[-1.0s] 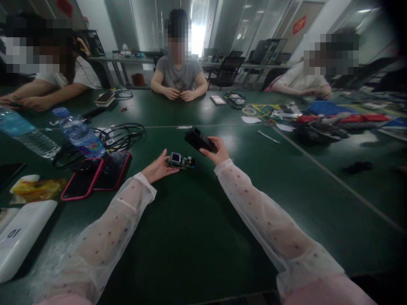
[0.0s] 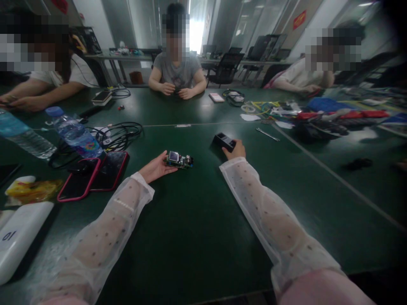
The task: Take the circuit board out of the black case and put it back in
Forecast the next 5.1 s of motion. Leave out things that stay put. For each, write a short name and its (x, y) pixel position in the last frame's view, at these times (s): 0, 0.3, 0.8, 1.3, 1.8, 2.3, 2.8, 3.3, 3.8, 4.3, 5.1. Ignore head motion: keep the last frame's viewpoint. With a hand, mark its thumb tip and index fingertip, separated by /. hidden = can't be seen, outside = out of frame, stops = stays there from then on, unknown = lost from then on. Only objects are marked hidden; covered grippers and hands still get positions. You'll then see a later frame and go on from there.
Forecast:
black plastic case: (225, 142) (225, 142) (225, 142) (224, 142) (213, 142) (184, 156) (183, 161) (181, 161) (182, 160) (195, 147) (225, 143)
right hand: (224, 149)/(232, 141) (223, 149)/(232, 141) (224, 149)/(232, 141) (223, 149)/(232, 141) (212, 149)/(219, 140) (187, 166)/(189, 151) (184, 171)/(186, 156) (185, 169)/(185, 155) (184, 169)/(187, 155) (195, 156)/(200, 144) (224, 149)/(233, 142)

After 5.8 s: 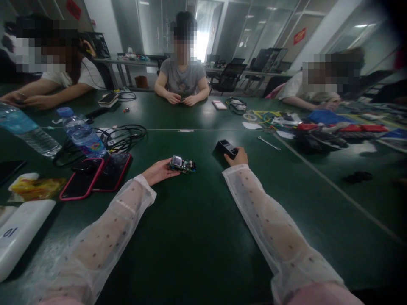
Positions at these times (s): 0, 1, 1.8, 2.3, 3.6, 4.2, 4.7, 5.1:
black plastic case: (227, 150) (227, 149) (189, 158) (189, 157) (183, 165) stops
right hand: (225, 155)/(234, 149) (225, 155)/(233, 148) (192, 166)/(194, 152) (191, 166)/(193, 153) (185, 174)/(186, 160) stops

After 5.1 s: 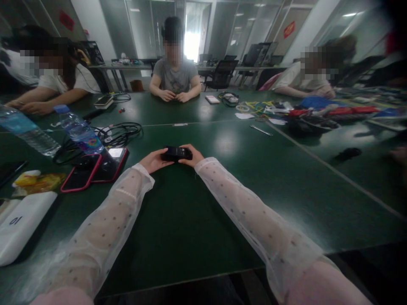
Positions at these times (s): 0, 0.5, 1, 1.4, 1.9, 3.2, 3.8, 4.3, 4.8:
black plastic case: (177, 154) (177, 154) (184, 147) (205, 139) (206, 140) (206, 140) (206, 140) (186, 149) (178, 155)
right hand: (180, 162)/(180, 149) (180, 161)/(182, 148) (184, 153)/(188, 143) (204, 145)/(210, 137) (205, 146)/(211, 138) (204, 146)/(211, 137) (205, 146)/(212, 138) (188, 157)/(192, 145) (181, 163)/(182, 150)

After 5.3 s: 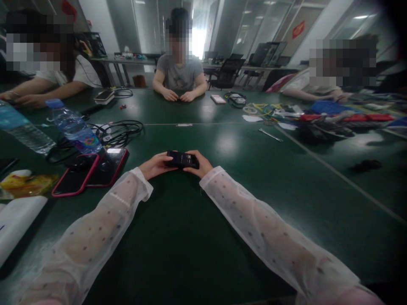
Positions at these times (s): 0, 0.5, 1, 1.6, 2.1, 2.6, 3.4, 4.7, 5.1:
black plastic case: (183, 159) (183, 160) (182, 159) (182, 160) (182, 159) (182, 159) (216, 138) (225, 142) (225, 142)
left hand: (172, 158)/(177, 152) (173, 157)/(176, 152) (173, 157)/(175, 152) (172, 154)/(176, 152) (171, 152)/(175, 151) (171, 151)/(175, 151) (168, 149)/(173, 153) (171, 154)/(177, 154) (172, 155)/(177, 154)
right hand: (185, 170)/(186, 155) (185, 170)/(186, 155) (184, 170)/(186, 155) (184, 169)/(186, 154) (184, 169)/(185, 154) (184, 169)/(185, 152) (212, 143)/(222, 136) (223, 148)/(231, 141) (223, 148)/(232, 141)

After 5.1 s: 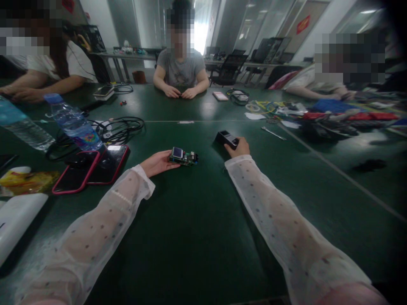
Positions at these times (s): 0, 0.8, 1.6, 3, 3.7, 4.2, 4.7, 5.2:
black plastic case: (228, 140) (228, 140) (227, 140) (227, 140) (225, 140) (190, 149) (186, 155) (185, 158)
right hand: (225, 146)/(234, 139) (225, 145)/(234, 139) (226, 144)/(235, 137) (226, 146)/(234, 138) (224, 144)/(231, 138) (191, 157)/(194, 143) (188, 165)/(189, 150) (187, 167)/(188, 152)

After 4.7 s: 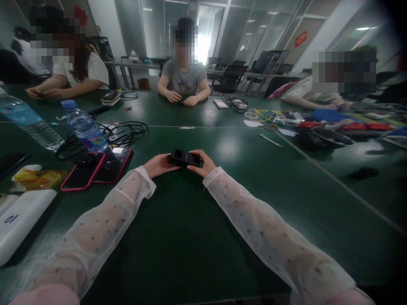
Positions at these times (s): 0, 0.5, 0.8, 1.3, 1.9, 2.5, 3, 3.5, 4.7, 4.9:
black plastic case: (186, 158) (185, 161) (186, 161) (185, 161) (184, 162) (183, 162) (184, 160) (212, 136) (231, 145) (231, 145)
right hand: (188, 168)/(189, 154) (187, 170)/(188, 156) (188, 170)/(188, 156) (187, 170)/(188, 156) (185, 171)/(188, 156) (185, 171)/(187, 156) (185, 170)/(188, 156) (210, 144)/(218, 133) (229, 151)/(238, 144) (229, 151)/(238, 144)

